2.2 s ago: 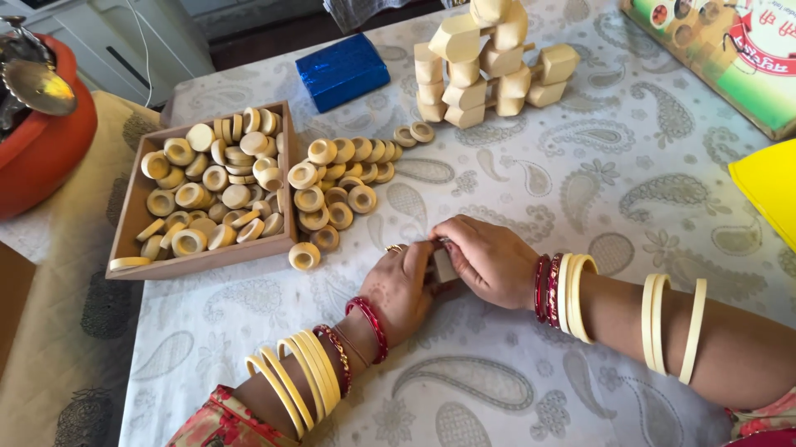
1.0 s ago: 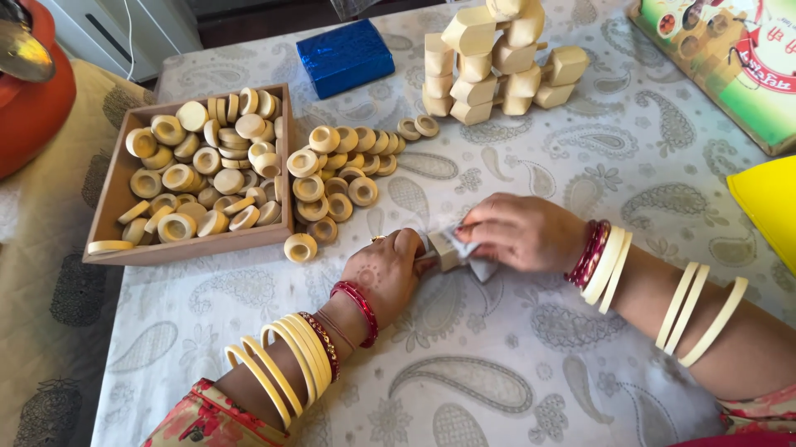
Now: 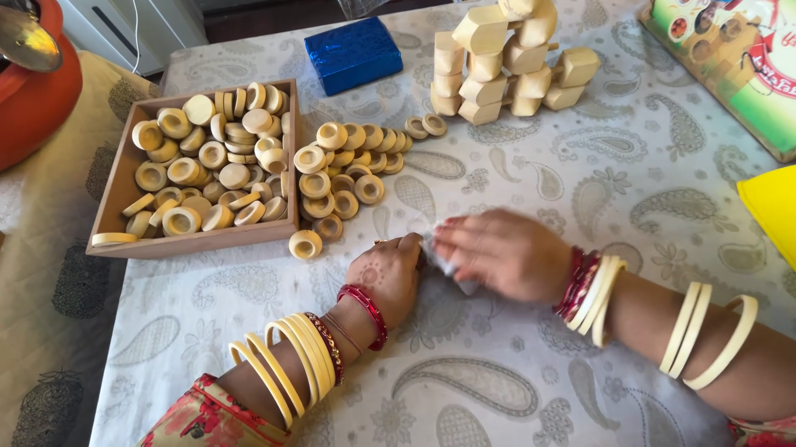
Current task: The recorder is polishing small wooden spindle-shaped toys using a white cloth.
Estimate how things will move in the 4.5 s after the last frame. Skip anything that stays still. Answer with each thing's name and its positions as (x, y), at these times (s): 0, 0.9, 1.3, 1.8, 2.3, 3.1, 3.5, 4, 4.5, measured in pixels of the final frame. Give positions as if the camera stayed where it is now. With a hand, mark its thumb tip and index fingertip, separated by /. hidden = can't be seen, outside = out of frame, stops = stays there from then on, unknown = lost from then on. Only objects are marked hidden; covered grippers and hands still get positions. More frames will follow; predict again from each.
white polishing cloth: (443, 258) (431, 241) (472, 221) (461, 243) (434, 251) (450, 238) (474, 248) (445, 271) (453, 244)
wooden spindle toy: hidden hidden (447, 243) (450, 257) (443, 254) (433, 250) (443, 246) (456, 263) (471, 283)
left hand: (413, 262)/(413, 254) (417, 261)/(411, 262) (432, 263)/(414, 250) (418, 269)/(421, 259) (420, 276)/(413, 269) (415, 255)/(417, 267) (406, 262)/(415, 251) (421, 278)/(436, 283) (445, 282)/(437, 277)
right hand: (462, 255)/(452, 239) (465, 258)/(436, 245) (482, 233)/(465, 217) (469, 244)/(454, 231) (457, 266)/(440, 236) (463, 257)/(447, 213) (476, 257)/(473, 235) (465, 280)/(449, 236) (464, 252)/(471, 264)

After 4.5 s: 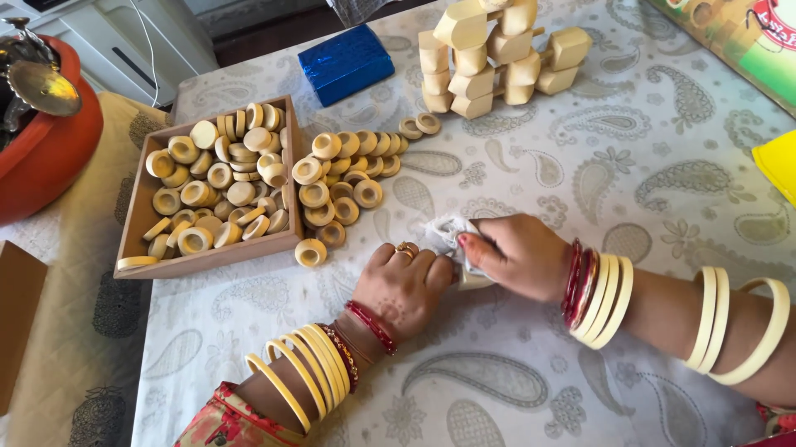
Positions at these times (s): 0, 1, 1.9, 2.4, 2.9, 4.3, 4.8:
white polishing cloth: (453, 238) (460, 298) (448, 303) (467, 266) hidden (456, 256) (466, 222)
wooden spindle toy: (473, 277) hidden (460, 258) (467, 285) (455, 256) (433, 241) (440, 258)
left hand: (446, 277)/(438, 272) (437, 291)/(456, 268) (433, 262)/(456, 265) (448, 282)/(438, 284) (430, 261)/(436, 269) (437, 269)/(410, 234) (446, 277)/(431, 233)
right hand: (464, 246)/(473, 257) (461, 283)/(446, 268) (461, 286)/(444, 275) (463, 237)/(451, 249) (467, 229)/(449, 205) (464, 249)/(452, 223) (468, 234)/(463, 213)

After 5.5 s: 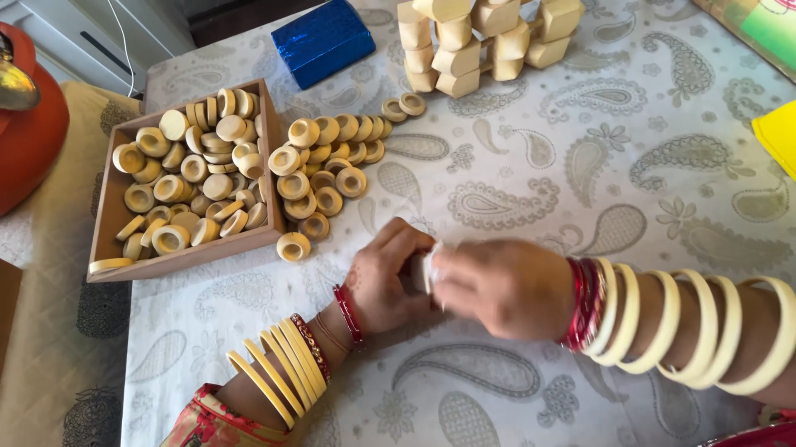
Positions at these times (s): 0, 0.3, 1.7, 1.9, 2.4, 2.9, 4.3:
white polishing cloth: (430, 268) (466, 272) (477, 264) (451, 231) (478, 262) (476, 264) (523, 223)
wooden spindle toy: (419, 272) (434, 237) (429, 241) (428, 239) (426, 239) (431, 241) outside
left hand: (442, 299)/(433, 246) (434, 256)/(428, 230) (456, 269)/(427, 225) (423, 239)/(421, 214) (439, 257)/(422, 223) (427, 254)/(432, 247) (435, 252)/(416, 201)
right hand: (460, 292)/(446, 285) (456, 250)/(464, 240) (462, 236)/(464, 225) (466, 246)/(469, 241) (458, 238)/(463, 230) (460, 235)/(463, 226) outside

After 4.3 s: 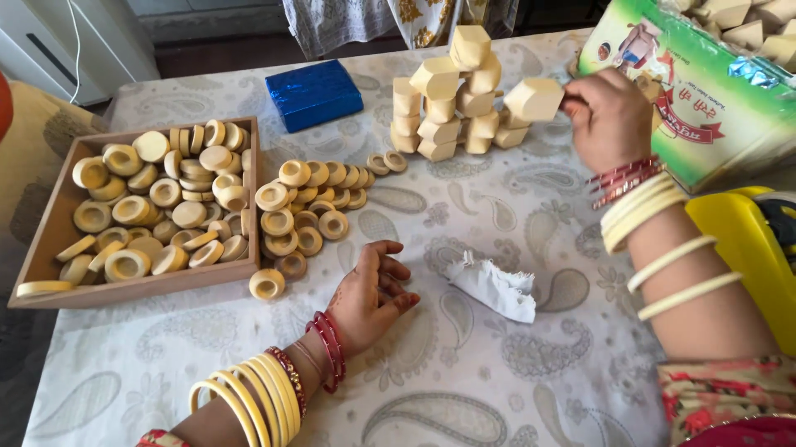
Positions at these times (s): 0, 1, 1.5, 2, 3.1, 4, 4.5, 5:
wooden spindle toy: (534, 99) (539, 69) (530, 74) (521, 81) (536, 78) (535, 83) (534, 80) (528, 78)
left hand: (411, 299)/(396, 250) (387, 293)/(387, 256) (391, 294)/(392, 260) (395, 295)/(394, 261) (400, 301)/(401, 275) stops
right hand: (563, 102)/(566, 96) (564, 81)/(570, 72) (560, 80)/(560, 72) (548, 78)/(560, 77) (534, 74)/(539, 72) (532, 74)/(543, 71) (532, 73)/(546, 62) (524, 90)/(532, 61)

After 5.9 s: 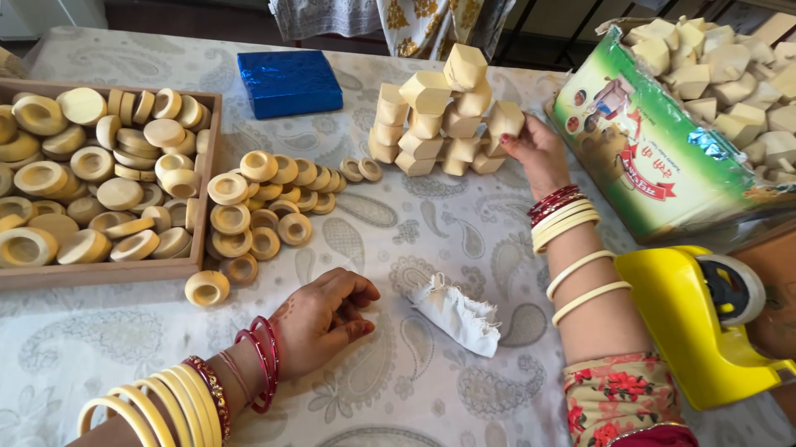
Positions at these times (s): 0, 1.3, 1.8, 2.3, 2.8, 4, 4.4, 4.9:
wooden spindle toy: (505, 120) (510, 115) (509, 115) (506, 119) (519, 116) (513, 118) (523, 114) (523, 114)
left hand: (361, 326)/(369, 299) (356, 322)/(365, 296) (359, 321)/(368, 295) (361, 323)/(368, 296) (362, 323)/(367, 296) (366, 323)/(371, 293) (364, 316)/(366, 288) (361, 309)/(364, 284)
right hand: (503, 137)/(504, 112) (505, 119)/(525, 104) (518, 134)/(522, 92) (503, 140)/(517, 90) (496, 127)/(523, 96) (513, 132)/(517, 95) (695, 63)/(768, 44) (412, 383)/(380, 359)

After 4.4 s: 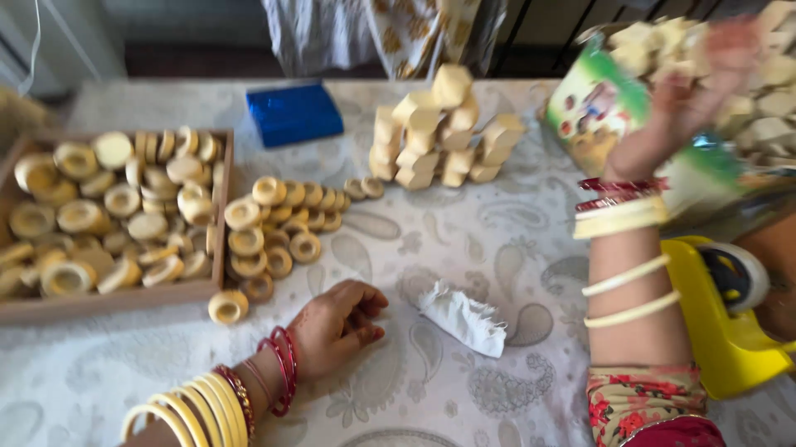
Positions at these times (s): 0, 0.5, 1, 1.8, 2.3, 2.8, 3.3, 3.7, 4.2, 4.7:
white polishing cloth: (464, 319) hidden hidden (719, 134) (721, 146) (725, 165) (730, 196) (594, 277) (451, 362) (456, 310)
handful of wooden spindle toys: hidden hidden hidden hidden hidden hidden (749, 90) (392, 315) (406, 354) (406, 354)
left hand: (377, 332)/(379, 304) (375, 324)/(377, 301) (367, 329)/(372, 315) (385, 298)/(384, 292) (379, 304)/(387, 288) (382, 310)/(387, 295) (380, 309)/(385, 299) (342, 269)/(367, 272) (374, 335)/(371, 311) (389, 345)/(372, 314)
right hand: (677, 81)/(743, 61) (425, 390)/(394, 367) outside (717, 158)/(719, 108) (740, 128)/(740, 94) unknown

